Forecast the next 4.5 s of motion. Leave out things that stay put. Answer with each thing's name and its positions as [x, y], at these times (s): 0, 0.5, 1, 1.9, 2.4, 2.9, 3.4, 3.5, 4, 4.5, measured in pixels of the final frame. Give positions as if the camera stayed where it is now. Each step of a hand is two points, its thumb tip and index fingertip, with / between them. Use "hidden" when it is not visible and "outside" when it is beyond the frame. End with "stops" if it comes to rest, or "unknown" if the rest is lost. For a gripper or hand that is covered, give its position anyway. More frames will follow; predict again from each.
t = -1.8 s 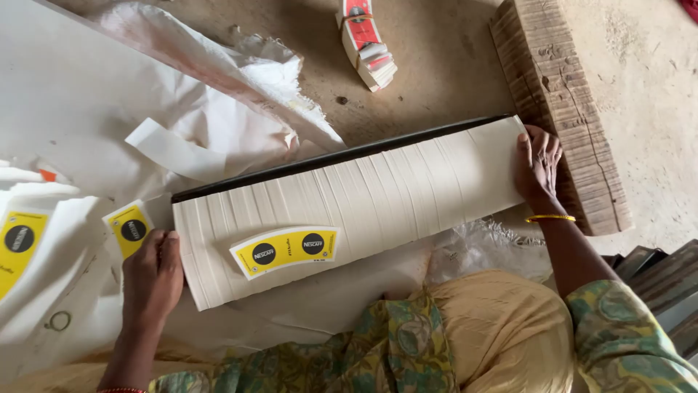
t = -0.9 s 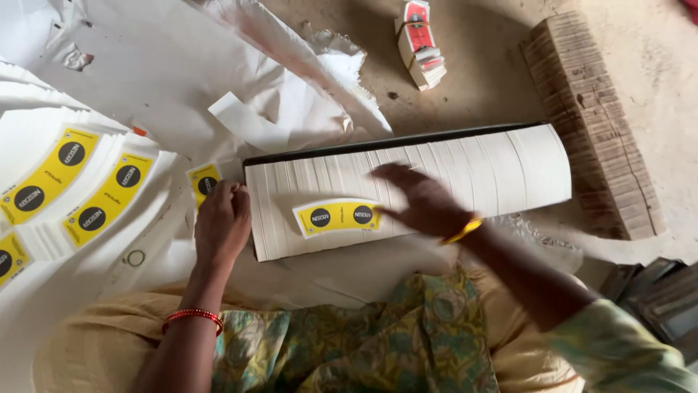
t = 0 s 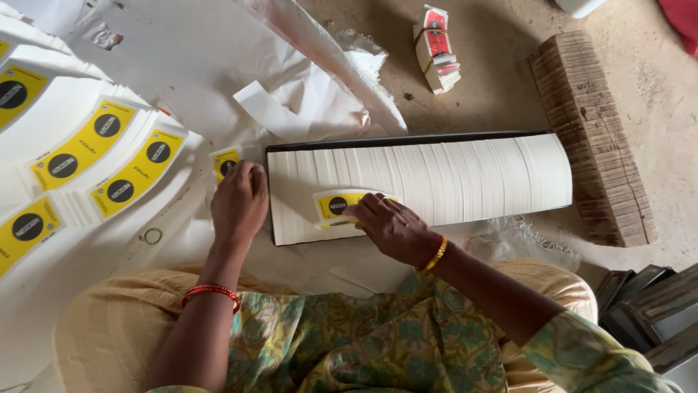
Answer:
metal tray packed with white paper cup blanks: [420, 186] [418, 190] [418, 190] [415, 176] [406, 191] [398, 186] [400, 184] [401, 185] [408, 184] [424, 183]
thin bunch of yellow Nescafe cup blanks: [356, 203] [422, 165] [482, 150] [569, 162] [570, 161] [559, 155] [557, 149] [556, 149] hidden hidden
thin bunch of yellow Nescafe cup blanks: [344, 222] [344, 222] [344, 222] [344, 222] [344, 222] [344, 222] [344, 222] [344, 222] [344, 222] [354, 202]
right hand: [358, 230]/[349, 205] [427, 174]/[427, 158] [479, 155]/[498, 150] [570, 164]/[578, 144] [559, 146]/[567, 142] [559, 143]/[563, 149] [561, 139]/[562, 145] [561, 140]/[562, 144] [547, 143]/[565, 137] [354, 222]/[350, 177]

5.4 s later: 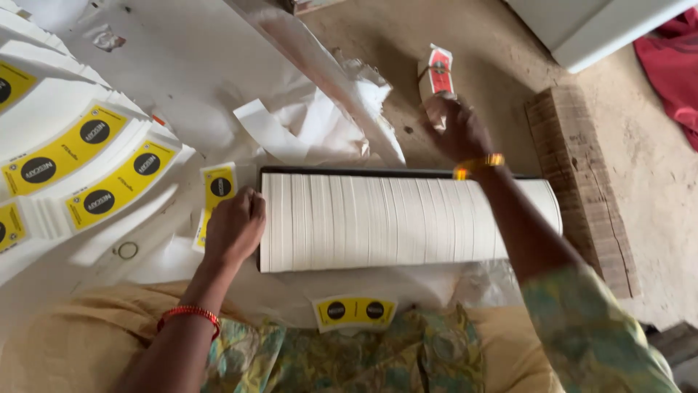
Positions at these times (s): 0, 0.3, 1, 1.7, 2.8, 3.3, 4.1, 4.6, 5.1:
metal tray packed with white paper cup blanks: [410, 219] [396, 212] [408, 227] stops
banded bundle of red cup blanks: [437, 85] [445, 82] [296, 237] [359, 203] [546, 191] [531, 199] [559, 202] [539, 190] [493, 184]
left hand: [257, 194]/[253, 207] [261, 198]/[258, 201] [180, 182]/[207, 175] [280, 213]/[271, 184] [319, 226]/[308, 187] [316, 221]/[305, 181] [319, 218]/[309, 184] [319, 216]/[309, 180] [309, 217]/[297, 183]
right hand: [415, 148]/[408, 131] [431, 88]/[453, 51] [289, 252]/[298, 205] [327, 191]/[335, 149] [522, 200]/[558, 172] [519, 208]/[530, 179] [560, 183]/[576, 159] [496, 213]/[521, 177] [479, 204]/[504, 164]

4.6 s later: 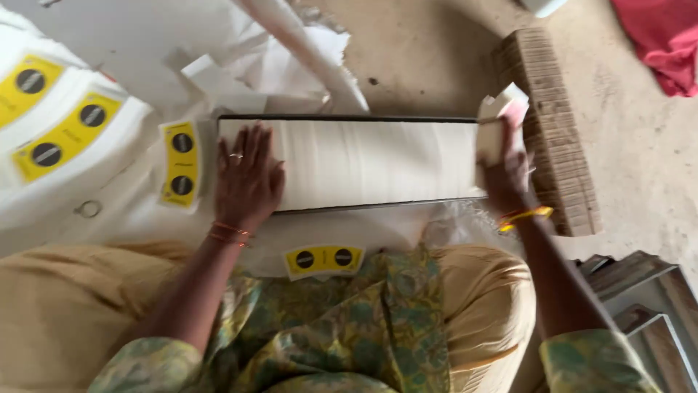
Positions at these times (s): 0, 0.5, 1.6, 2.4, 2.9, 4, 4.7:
metal tray packed with white paper cup blanks: [365, 162] [365, 162] [365, 162] [365, 162] [371, 162] [368, 139] [376, 143]
banded bundle of red cup blanks: [501, 129] [452, 122] [302, 131] [228, 175] [535, 294] hidden hidden
left hand: [280, 165]/[265, 129] [269, 166]/[253, 131] [132, 124]/[131, 118] [135, 125]/[136, 117] [212, 151]/[197, 147] [185, 110]/[179, 127] [180, 128]/[173, 133]
right hand: [463, 158]/[485, 119] [440, 146]/[463, 104] [297, 149]/[301, 107] [232, 211]/[230, 161] [539, 180]/[546, 158] [567, 113]/[542, 131] [563, 112]/[555, 108]

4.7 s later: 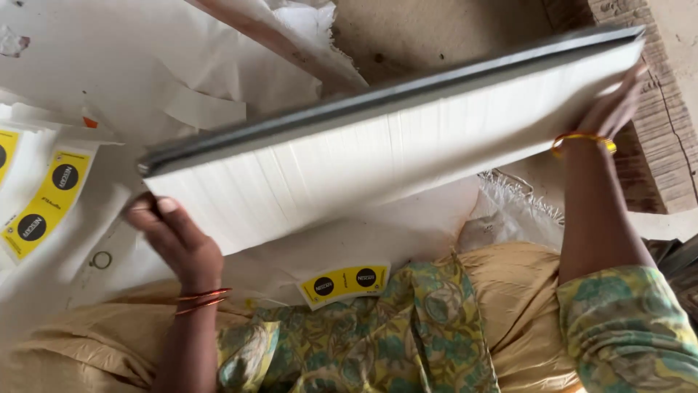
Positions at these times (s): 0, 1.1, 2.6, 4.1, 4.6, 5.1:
metal tray packed with white paper cup blanks: [393, 147] [404, 165] [357, 189] stops
thin bunch of yellow Nescafe cup blanks: [345, 282] [345, 282] [345, 282] [333, 266] [344, 276] [298, 265]
thick stack of yellow Nescafe cup blanks: [181, 196] [181, 196] [135, 188] [268, 319] [209, 228] [174, 67]
left hand: [159, 195]/[157, 196] [196, 183]/[191, 175] [168, 185]/[112, 155] [266, 316]/[258, 299] [215, 222]/[198, 195] [163, 51]/[138, 68]

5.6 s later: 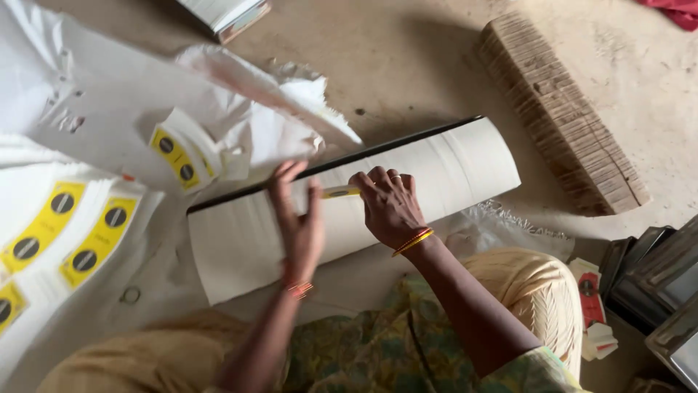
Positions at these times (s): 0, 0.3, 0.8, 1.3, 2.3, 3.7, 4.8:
metal tray packed with white paper cup blanks: [354, 207] [354, 207] [354, 207] [354, 207] [333, 225] [331, 227] [325, 225]
thin bunch of yellow Nescafe cup blanks: [344, 192] [347, 192] [347, 192] [351, 181] [505, 143] [504, 144] [493, 141]
left hand: [311, 183]/[298, 167] [327, 179]/[323, 170] [329, 182]/[325, 175] [181, 193]/[165, 191] [178, 227]/[177, 261] [183, 226]/[177, 263] [176, 217]/[178, 252]
right hand: [367, 197]/[355, 184] [368, 194]/[363, 179] [374, 196]/[359, 174] [384, 185]/[374, 173] [493, 137]/[502, 130] [484, 125]/[496, 116] [476, 127]/[485, 123]

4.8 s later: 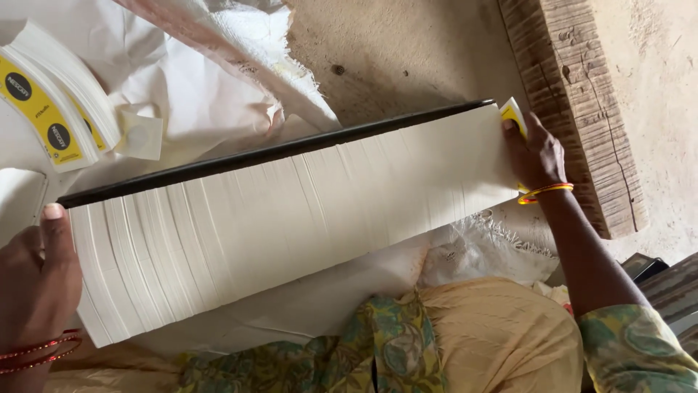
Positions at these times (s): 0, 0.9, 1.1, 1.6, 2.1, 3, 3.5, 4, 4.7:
metal tray packed with white paper cup blanks: [297, 216] [310, 220] [298, 245] stops
thin bunch of yellow Nescafe cup blanks: [517, 140] [511, 145] [501, 157] [501, 157] hidden hidden hidden hidden hidden
banded bundle of red cup blanks: [570, 348] [570, 348] [570, 348] [555, 338] [550, 147] [575, 130] [492, 169] [456, 148] [201, 258]
left hand: [60, 210]/[71, 256] [87, 214]/[68, 235] [140, 241]/[74, 210] [175, 259]/[111, 211] [181, 246]/[118, 198] [178, 239]/[116, 196] [175, 246]/[108, 202] [168, 255]/[95, 213] outside
right hand: [508, 123]/[516, 118] [512, 137]/[532, 126] [536, 239]/[570, 212] [534, 345]/[560, 314] [570, 182]/[592, 149] [525, 182]/[544, 147] [485, 186]/[505, 140] [417, 183]/[439, 131] [215, 271]/[216, 219]

